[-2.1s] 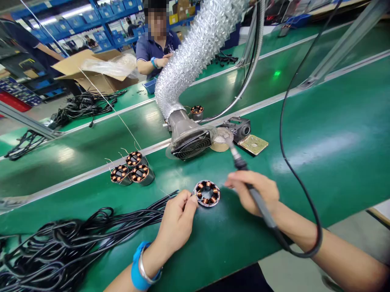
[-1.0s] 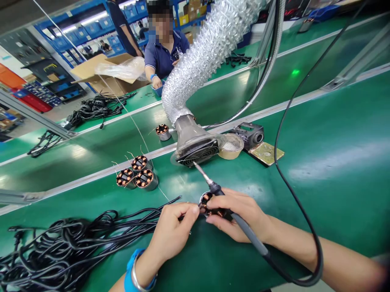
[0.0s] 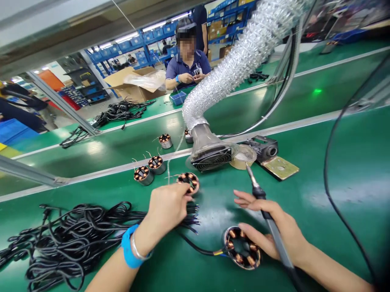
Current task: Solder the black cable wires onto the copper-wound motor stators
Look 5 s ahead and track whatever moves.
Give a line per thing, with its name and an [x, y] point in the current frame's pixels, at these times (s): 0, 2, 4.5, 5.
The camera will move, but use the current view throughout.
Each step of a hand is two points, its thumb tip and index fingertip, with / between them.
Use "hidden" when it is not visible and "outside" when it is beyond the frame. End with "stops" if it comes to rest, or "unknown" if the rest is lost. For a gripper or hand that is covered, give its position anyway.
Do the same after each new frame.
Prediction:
soldering iron: [269, 221] [249, 208] [255, 217] [251, 213]
copper-wound motor stator: [188, 183] [226, 205] stops
black cable: hidden hidden [117, 236] [140, 221]
thin solder wire: [182, 140] hidden [112, 149] [157, 138]
left hand: [186, 197]/[189, 193] [220, 188]/[218, 203] [106, 250]/[122, 231] [158, 203]/[158, 206]
right hand: [246, 223]/[250, 211] [230, 215]/[234, 195] stops

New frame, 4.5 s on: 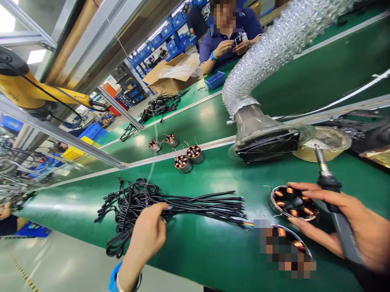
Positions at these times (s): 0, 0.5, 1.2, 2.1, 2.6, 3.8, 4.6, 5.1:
soldering iron: [340, 223] [334, 217] [354, 212] [307, 213] [318, 210] [326, 207] [327, 208] [305, 204]
copper-wound motor stator: [294, 204] [293, 202] [289, 193] [289, 193] hidden [280, 193] [289, 192] [286, 191]
black cable: [166, 208] [184, 201] [204, 196] [205, 194] [201, 194] [204, 191] [203, 193] [207, 192]
thin solder wire: [156, 138] [195, 125] [214, 115] [194, 115] [217, 161] [188, 110] [190, 114] [189, 117]
left hand: [159, 217]/[169, 205] [199, 188]/[199, 191] [263, 195]/[259, 197] [259, 178]/[252, 188] [261, 192]/[258, 200] [273, 193]/[257, 203] [261, 179]/[248, 187] [256, 182]/[249, 195]
right hand: [291, 210]/[303, 193] [295, 213]/[304, 192] [302, 198]/[307, 190] [278, 200]/[278, 198] [280, 189]/[274, 187] [277, 194]/[281, 193] [296, 206]/[291, 190] [283, 184]/[272, 187]

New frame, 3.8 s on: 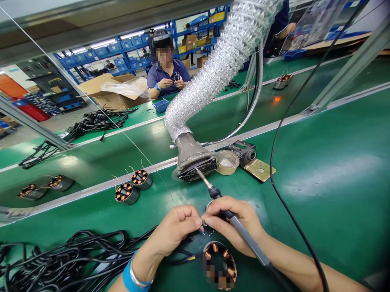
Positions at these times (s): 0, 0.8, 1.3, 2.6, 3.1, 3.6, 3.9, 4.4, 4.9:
soldering iron: [235, 222] [236, 218] [225, 222] [256, 204] [253, 205] [252, 230] [254, 227] [255, 225] [256, 224]
thin solder wire: [128, 138] [131, 141] [130, 145] [133, 142] [136, 143] stops
left hand: [205, 218]/[197, 229] [198, 202]/[190, 212] [194, 208]/[191, 221] [191, 201]/[189, 212] stops
right hand: [208, 218]/[210, 217] [221, 222]/[217, 209] [210, 207]/[204, 212] [233, 200]/[226, 196] [227, 202]/[221, 197] [229, 221]/[217, 213] [233, 220]/[220, 211] stops

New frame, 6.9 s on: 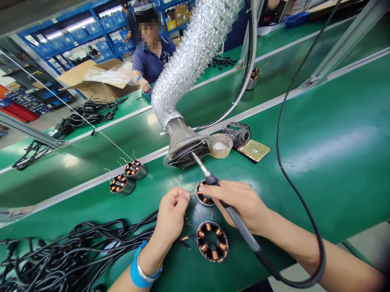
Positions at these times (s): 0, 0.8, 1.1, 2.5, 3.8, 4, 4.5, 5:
soldering iron: [232, 211] [255, 198] [253, 203] [224, 211] [223, 214] [221, 214] [263, 226] [273, 225]
black cable: [149, 217] [149, 217] [149, 216] [150, 215] [150, 215] [152, 213] [157, 211] [157, 212]
left hand: [190, 192]/[186, 202] [188, 191]/[186, 201] [190, 192]/[187, 203] [191, 194]/[188, 209] [194, 194]/[188, 207] [195, 194]/[190, 207] [196, 198]/[193, 211] [196, 199]/[193, 212]
right hand: [214, 198]/[200, 191] [229, 195]/[223, 189] [227, 200]/[219, 193] [207, 199]/[195, 201] [204, 203]/[199, 206] [205, 201]/[197, 202] [236, 208]/[225, 192] [245, 218]/[234, 211]

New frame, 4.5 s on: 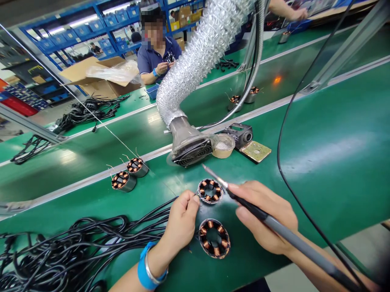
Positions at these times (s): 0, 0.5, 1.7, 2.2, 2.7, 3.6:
soldering iron: [268, 221] [277, 221] [279, 240] [284, 189] [260, 204] [229, 203]
black cable: [160, 207] [160, 208] [160, 207] [159, 208] [153, 216] [151, 212]
left hand: [199, 195]/[195, 208] [199, 196]/[196, 209] [200, 196]/[195, 210] [197, 197]/[195, 210] [190, 189]/[196, 204] [198, 191]/[200, 201]
right hand: [240, 204]/[231, 188] [249, 214]/[238, 207] [250, 228]/[236, 216] [254, 178]/[250, 166] [230, 189]/[229, 187] [208, 195]/[204, 192]

